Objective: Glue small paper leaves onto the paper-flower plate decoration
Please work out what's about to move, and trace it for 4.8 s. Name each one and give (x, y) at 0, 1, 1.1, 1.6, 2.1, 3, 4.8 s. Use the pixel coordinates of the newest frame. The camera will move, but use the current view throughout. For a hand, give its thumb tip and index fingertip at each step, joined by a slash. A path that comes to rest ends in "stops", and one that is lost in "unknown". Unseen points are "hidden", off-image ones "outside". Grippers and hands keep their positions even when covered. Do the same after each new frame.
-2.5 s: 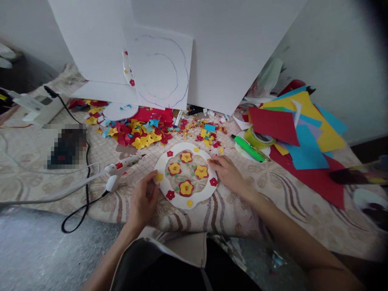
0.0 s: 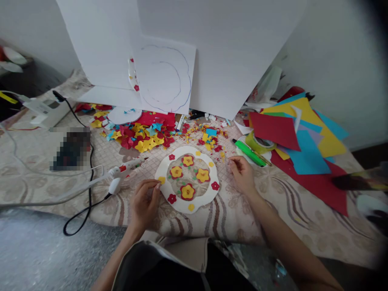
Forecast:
white paper plate decoration with flowers: (188, 179) (188, 179) (188, 179) (188, 179) (188, 179) (188, 179) (199, 186)
left hand: (157, 187)/(159, 187) (157, 188)/(160, 187) (158, 188)/(160, 187) (158, 187)/(161, 187) (158, 187)/(160, 188) (154, 185)/(156, 184) (169, 196)/(170, 189)
right hand: (231, 162)/(228, 161) (220, 141)/(220, 140) (221, 141)/(221, 140) (221, 143)/(224, 142) (217, 148)/(219, 147) (219, 148)/(220, 146) (225, 170)/(223, 162)

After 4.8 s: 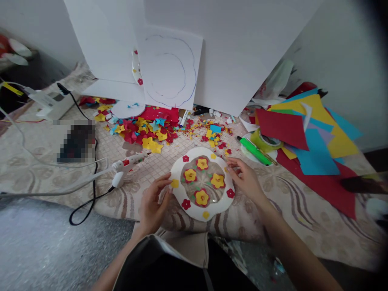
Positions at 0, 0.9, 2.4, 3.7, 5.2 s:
white paper plate decoration with flowers: (202, 183) (194, 193) stops
left hand: (172, 192)/(173, 185) (162, 194)/(165, 189) (158, 198)/(163, 192) (88, 186)/(89, 177) (53, 171)/(65, 163)
right hand: (228, 168)/(227, 160) (216, 163)/(212, 162) (201, 154)/(201, 156) stops

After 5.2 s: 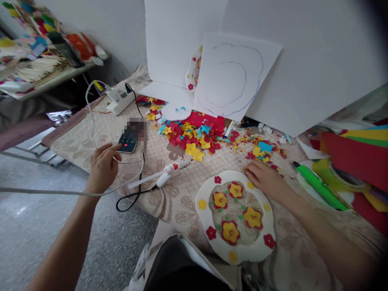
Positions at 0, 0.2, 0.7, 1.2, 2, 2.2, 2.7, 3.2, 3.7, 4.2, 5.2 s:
white hot glue gun: (173, 169) (173, 169) (173, 169) (173, 169) (173, 169) (173, 169) (173, 169) (173, 169) (219, 174) (226, 173) (196, 190)
tiny yellow paper leaf: hidden hidden hidden hidden (259, 174) (257, 177) (252, 185) (266, 184) (245, 174) (246, 174) (235, 178)
left hand: (115, 159)/(123, 153) (116, 159)/(122, 157) (119, 158)/(123, 157) (115, 162)/(119, 161) (123, 149)/(121, 140) (120, 155)/(120, 148) (164, 194)/(160, 178) (176, 182)/(169, 181) (213, 182)/(206, 183) (215, 180)/(211, 179) (189, 199)/(178, 201)
right hand: (247, 172)/(245, 173) (246, 172)/(245, 173) (249, 172)/(244, 172) (249, 171)/(245, 174) (262, 177)/(259, 176) (262, 180)/(259, 179) (257, 190)/(254, 189) (268, 189)/(264, 187) (250, 178)/(247, 179) (250, 178)/(246, 177) (240, 180)/(237, 181)

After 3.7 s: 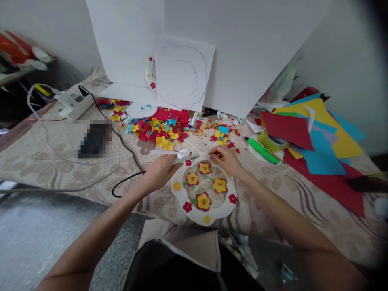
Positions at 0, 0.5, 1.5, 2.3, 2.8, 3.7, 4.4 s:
white hot glue gun: (184, 155) (189, 153) (164, 170) (170, 174) (149, 168) (140, 166) (141, 168)
tiny yellow paper leaf: (209, 154) (210, 153) (200, 157) (189, 163) (181, 169) (180, 174) (180, 173)
left hand: (181, 163)/(176, 166) (183, 161)/(179, 162) (160, 181)/(150, 186) (164, 180)/(162, 177) (147, 178)/(140, 183) (140, 176)/(132, 182) (143, 176)/(141, 179)
right hand: (212, 155)/(210, 157) (213, 155)/(210, 156) (203, 158)/(201, 159) (193, 162)/(191, 165) (184, 173)/(182, 174) (188, 178)/(177, 178) (210, 162)/(203, 157)

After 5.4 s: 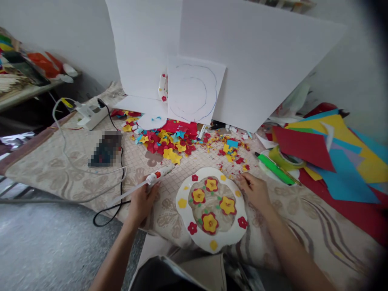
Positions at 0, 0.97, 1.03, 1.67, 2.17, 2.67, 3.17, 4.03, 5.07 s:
right hand: (239, 178)/(239, 184) (241, 176)/(237, 175) (241, 174)/(236, 173) (218, 138)/(214, 139) (214, 138)/(210, 140) (213, 137)/(210, 140) (214, 135)/(211, 136) (212, 144)/(211, 141) (215, 153)/(217, 152)

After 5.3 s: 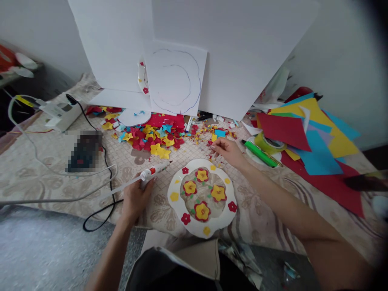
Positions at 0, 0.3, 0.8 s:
white hot glue gun: (149, 174) (153, 168) (178, 160)
left hand: (154, 181)/(153, 176) (157, 176)/(152, 180) (179, 169)/(169, 173)
right hand: (210, 148)/(213, 149) (221, 158)/(223, 160) (222, 165)/(223, 165)

